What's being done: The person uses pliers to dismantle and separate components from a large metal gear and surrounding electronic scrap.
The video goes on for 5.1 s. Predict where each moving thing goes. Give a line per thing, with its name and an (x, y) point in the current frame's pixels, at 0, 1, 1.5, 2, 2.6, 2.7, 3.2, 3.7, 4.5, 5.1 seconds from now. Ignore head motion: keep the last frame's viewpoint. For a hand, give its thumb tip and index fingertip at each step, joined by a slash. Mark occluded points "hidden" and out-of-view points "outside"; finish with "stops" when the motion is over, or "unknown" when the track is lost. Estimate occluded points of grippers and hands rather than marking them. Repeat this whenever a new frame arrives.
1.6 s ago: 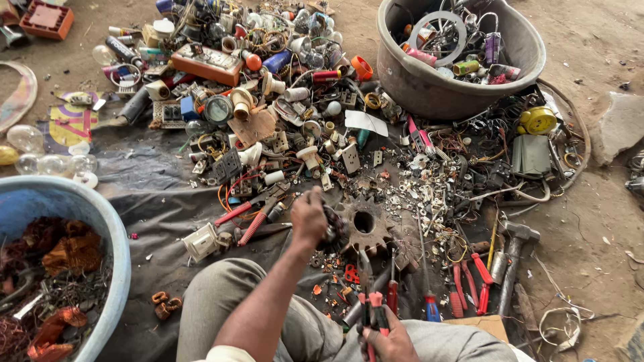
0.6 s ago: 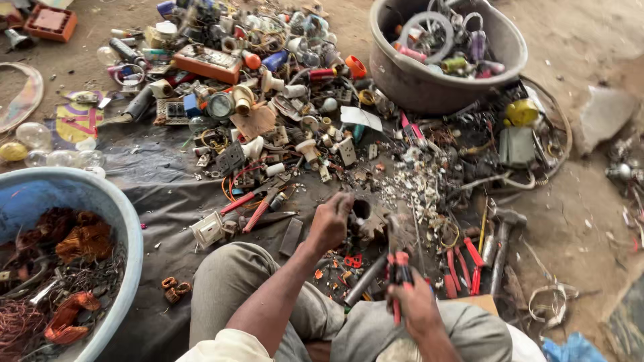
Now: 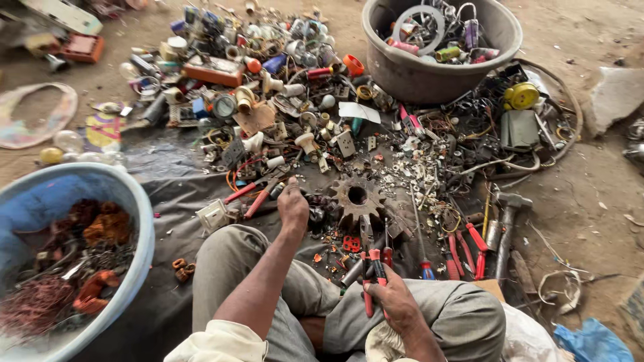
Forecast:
red and black pliers: (370, 257) (379, 273) (377, 281) (377, 285) (358, 279) (351, 272) (346, 274) (344, 263) (332, 253) (360, 257)
small dark motor stator: (316, 209) (337, 227) (349, 241) (343, 223) (333, 219) (325, 209) (331, 211) (332, 203) (326, 200) (327, 197)
left hand: (291, 178)/(303, 194) (319, 195)/(330, 204) (345, 218)/(355, 221) (354, 222)/(350, 206) (342, 231)/(340, 195) (330, 208)/(323, 184) (324, 204)/(343, 191) (324, 195)/(342, 182) (316, 194)/(322, 178) (336, 199)/(328, 178)
right hand: (365, 284)/(363, 269) (380, 307)/(373, 289) (383, 316)/(372, 303) (378, 324)/(367, 297) (364, 300)/(359, 289) (355, 288)/(346, 291) (349, 289)/(336, 295) (348, 277)/(327, 277) (341, 267)/(314, 257) (358, 269)/(348, 273)

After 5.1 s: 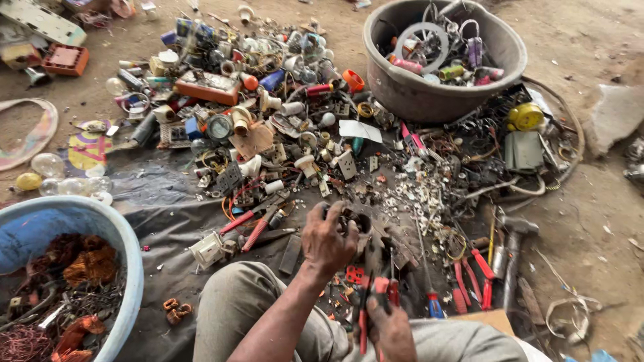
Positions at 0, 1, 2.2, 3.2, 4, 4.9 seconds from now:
red and black pliers: (374, 286) (394, 315) (371, 279) (369, 297) (382, 314) (412, 342)
left hand: (350, 224)/(341, 202) (346, 232)/(353, 219) (354, 221)/(341, 200) (344, 222)/(333, 206) (337, 221)/(346, 220) (352, 231)/(350, 209)
right hand: (374, 301)/(361, 303) (388, 331)/(387, 332) (365, 294)/(362, 290) (367, 321)/(367, 309) (385, 340)/(379, 339) (406, 329)/(400, 324)

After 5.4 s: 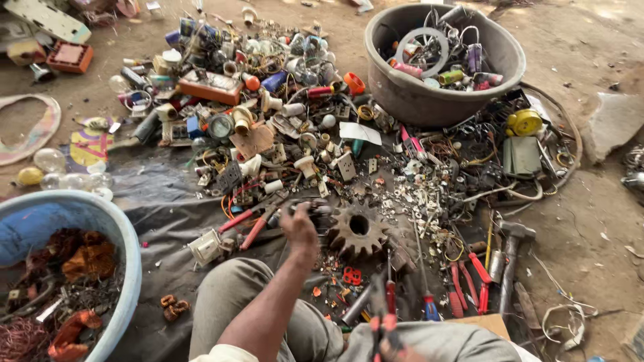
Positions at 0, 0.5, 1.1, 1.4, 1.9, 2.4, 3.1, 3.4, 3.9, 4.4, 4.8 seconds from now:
red and black pliers: (382, 321) (416, 341) (369, 282) (359, 266) (358, 262) (357, 260) (350, 272) (379, 258) (396, 259) (385, 264) (359, 269)
small dark motor stator: (310, 215) (309, 200) (314, 209) (313, 207) (316, 208) (317, 209) (302, 204) (332, 212) (328, 210) (307, 207) (309, 208)
left hand: (306, 206)/(303, 200) (322, 198)/(314, 189) (331, 204)/(317, 200) (331, 202)/(315, 198) (334, 203)/(317, 200) (335, 205)/(318, 203) (313, 195)/(309, 198) (340, 213)/(335, 207) (340, 209)/(336, 206) (330, 199)/(308, 199) (332, 201)/(309, 200)
right hand: (385, 322)/(380, 314) (377, 333)/(375, 316) (363, 315)/(367, 282) (350, 290)/(354, 275) (349, 285)/(355, 277) (349, 274)/(357, 273) (341, 286)/(341, 272) (368, 267)/(369, 254) (385, 268)/(384, 264) (375, 282)/(378, 264) (349, 289)/(357, 285)

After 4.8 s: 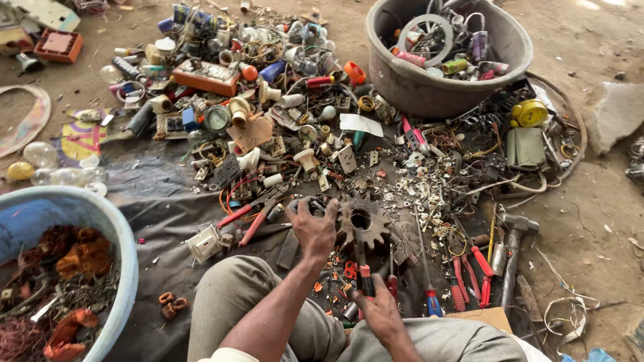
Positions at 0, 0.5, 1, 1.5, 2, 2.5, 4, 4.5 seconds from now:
red and black pliers: (364, 271) (363, 267) (363, 279) (383, 275) (391, 271) (381, 270) (364, 269) (375, 266)
small dark motor stator: (313, 209) (323, 213) (298, 207) (293, 205) (298, 205) (303, 208) (324, 215) (319, 211)
left hand: (336, 202)/(313, 200) (344, 208)/(323, 204) (312, 199)/(301, 195) (308, 199)/(296, 196) (310, 199)/(301, 195) (320, 196)/(297, 197) (339, 210)/(330, 208) (333, 207)/(323, 203)
right hand: (354, 292)/(362, 288) (350, 286)/(358, 288) (354, 305)/(355, 292) (368, 301)/(372, 271) (376, 298)/(382, 287) (368, 292)/(371, 270) (358, 297)/(359, 291) (371, 293)/(370, 269)

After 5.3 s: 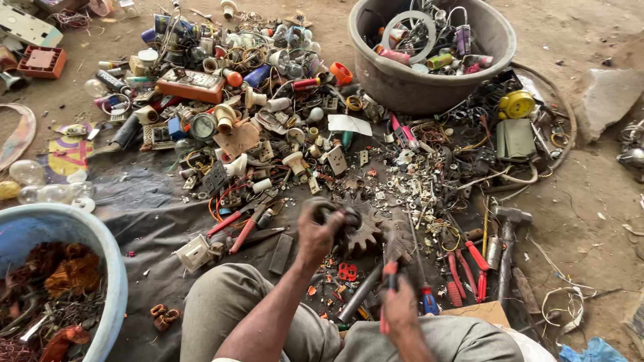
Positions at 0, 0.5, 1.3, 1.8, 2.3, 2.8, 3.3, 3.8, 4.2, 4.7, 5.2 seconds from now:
red and black pliers: (390, 267) (401, 252) (406, 266) (362, 269) (356, 277) (368, 286) (368, 290) (384, 276) (419, 274) (425, 279) (394, 300)
small dark motor stator: (326, 216) (324, 215) (324, 214) (321, 215) (311, 213) (313, 208) (310, 211) (316, 228) (310, 232) (312, 239) (331, 243)
left hand: (339, 214)/(332, 210) (340, 225)/(332, 218) (336, 213)/(328, 211) (336, 214)/(326, 210) (325, 209)/(313, 205) (329, 205)/(319, 199) (325, 207)/(317, 205) (329, 223)/(321, 218) (326, 231)/(319, 225) (321, 233)/(299, 237) (352, 242)/(313, 234)
right hand: (382, 293)/(383, 281) (385, 274)/(391, 262) (392, 288)/(398, 266) (360, 298)/(360, 292) (354, 304)/(352, 299) (369, 317)/(364, 293) (376, 318)/(372, 297) (395, 294)/(393, 278) (423, 305)/(420, 287) (420, 299)/(414, 280) (398, 335)/(394, 320)

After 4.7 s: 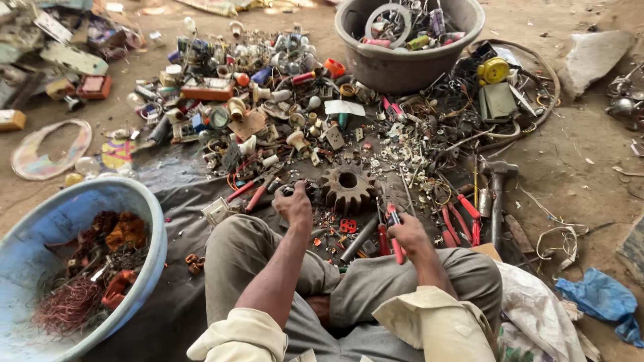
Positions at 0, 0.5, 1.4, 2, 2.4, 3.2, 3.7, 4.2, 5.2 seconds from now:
red and black pliers: (392, 214) (358, 223) (350, 220) (349, 230) (361, 219) (361, 215) (383, 215) (350, 207) (346, 200)
small dark motor stator: (294, 192) (304, 186) (296, 184) (287, 184) (295, 180) (275, 178) (280, 176) (290, 176) (296, 175)
left hand: (300, 185)/(284, 192) (319, 180)/(290, 182) (307, 178)/(294, 174) (298, 177)/(291, 174) (308, 175)/(301, 173) (286, 170)/(277, 170) (289, 168)/(281, 168) (299, 169)/(290, 169) (307, 171)/(299, 168)
right hand: (388, 230)/(385, 218) (363, 250)/(361, 241) (357, 245)/(351, 236) (357, 251)/(353, 243) (368, 241)/(363, 225) (371, 237)/(369, 226) (398, 229)/(394, 219) (356, 233)/(348, 210) (345, 220)/(341, 204)

